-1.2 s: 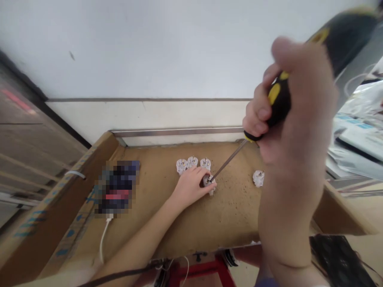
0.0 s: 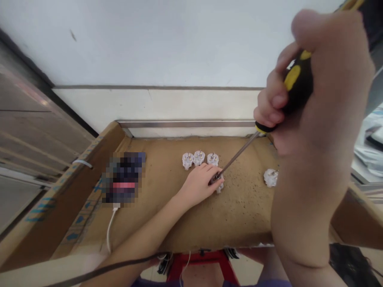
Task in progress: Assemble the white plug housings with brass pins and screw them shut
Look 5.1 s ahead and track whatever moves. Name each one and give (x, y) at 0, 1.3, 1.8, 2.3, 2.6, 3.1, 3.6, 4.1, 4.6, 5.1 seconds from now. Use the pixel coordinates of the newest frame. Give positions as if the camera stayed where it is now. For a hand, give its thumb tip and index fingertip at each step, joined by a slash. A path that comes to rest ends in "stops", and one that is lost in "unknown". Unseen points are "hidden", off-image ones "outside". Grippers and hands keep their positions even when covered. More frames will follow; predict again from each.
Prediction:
black and yellow screwdriver: (269, 121) (250, 125) (279, 149) hidden hidden (305, 157) hidden (306, 149) (310, 154) hidden
white plug housing: (218, 183) (234, 233) (252, 272) hidden hidden hidden (266, 254) (260, 253) (258, 253) (256, 250)
left hand: (224, 180)/(222, 176) (225, 186)/(225, 187) (228, 195)/(229, 194) (223, 196)/(221, 177) (145, 166)/(125, 151) (159, 168)/(146, 151) (228, 195)/(223, 191) (229, 199)/(224, 192) (227, 197)/(224, 190) (228, 198)/(225, 189)
right hand: (293, 36)/(298, 62) (244, 58)/(243, 58) unknown

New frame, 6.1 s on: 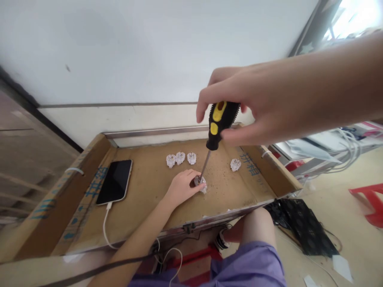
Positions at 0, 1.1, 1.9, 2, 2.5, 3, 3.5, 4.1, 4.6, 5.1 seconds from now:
black and yellow screwdriver: (214, 137) (212, 135) (212, 141) (212, 142) (212, 143) (213, 146) (215, 147) (213, 147) (213, 148) (216, 144)
right hand: (214, 131)/(200, 115) (222, 130)/(191, 117) (221, 137)/(187, 121) (222, 136)/(188, 120) (222, 136)/(189, 120) (223, 141)/(190, 126) (225, 142)/(192, 125) (223, 142)/(192, 126) (222, 143)/(192, 130) (227, 138)/(196, 120)

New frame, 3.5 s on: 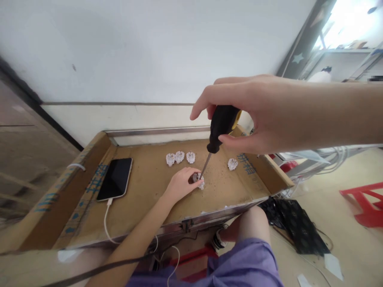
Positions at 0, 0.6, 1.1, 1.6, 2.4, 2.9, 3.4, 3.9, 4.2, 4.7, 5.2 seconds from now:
right hand: (224, 138)/(196, 122) (222, 138)/(195, 123) (221, 139)/(196, 126) (226, 134)/(199, 117) (225, 137)/(199, 121) (224, 139)/(199, 123) (225, 139)/(200, 123) (222, 135)/(201, 116) stops

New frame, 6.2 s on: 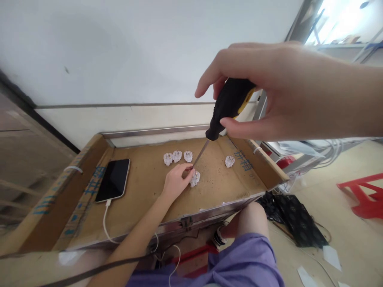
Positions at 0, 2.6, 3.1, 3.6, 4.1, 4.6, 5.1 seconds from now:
black and yellow screwdriver: (216, 126) (227, 170) stops
clear plastic plug cover: hidden hidden hidden hidden hidden (199, 170) (197, 160)

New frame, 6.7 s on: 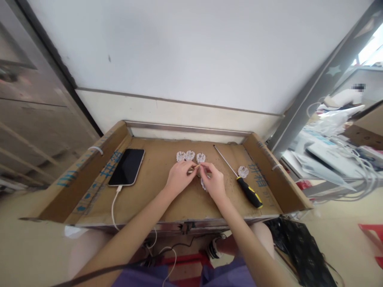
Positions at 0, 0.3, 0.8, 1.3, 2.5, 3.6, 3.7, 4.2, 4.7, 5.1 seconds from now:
black and yellow screwdriver: (239, 180) (239, 180) (240, 181) (287, 169) (283, 173) (282, 172) (283, 170) (282, 167) (271, 145) (270, 143)
white plug housing: (203, 184) (203, 184) (207, 183) (215, 182) stops
clear plastic plug cover: (202, 167) (211, 164) (216, 181) hidden hidden hidden hidden hidden hidden hidden
left hand: (196, 168)/(196, 169) (194, 166)/(195, 165) (210, 179)/(211, 174) (221, 187)/(218, 186) (216, 184)/(218, 185) stops
right hand: (202, 169)/(200, 165) (216, 163)/(217, 158) (246, 194)/(249, 185) (317, 161)/(335, 154) (310, 142)/(305, 161) (313, 140)/(310, 158) (319, 140)/(311, 157) (318, 133)/(309, 152) (290, 103)/(290, 123) (291, 98)/(292, 120)

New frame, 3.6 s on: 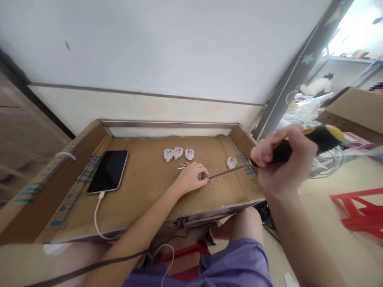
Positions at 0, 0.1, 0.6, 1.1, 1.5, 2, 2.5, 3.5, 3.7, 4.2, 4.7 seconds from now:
black and yellow screwdriver: (263, 159) (265, 158) (264, 155) (254, 135) (253, 133) (253, 132) (255, 142) (257, 145) (260, 141) (256, 139) (256, 139)
right hand: (288, 126)/(287, 144) (293, 125)/(288, 142) (292, 119)/(286, 138) (268, 90)/(269, 111) (268, 86)/(271, 108) (251, 105)/(257, 118) (265, 101)/(270, 111) (248, 122)/(263, 123) (276, 118)/(269, 119) (270, 103)/(268, 111) (257, 107)/(265, 104)

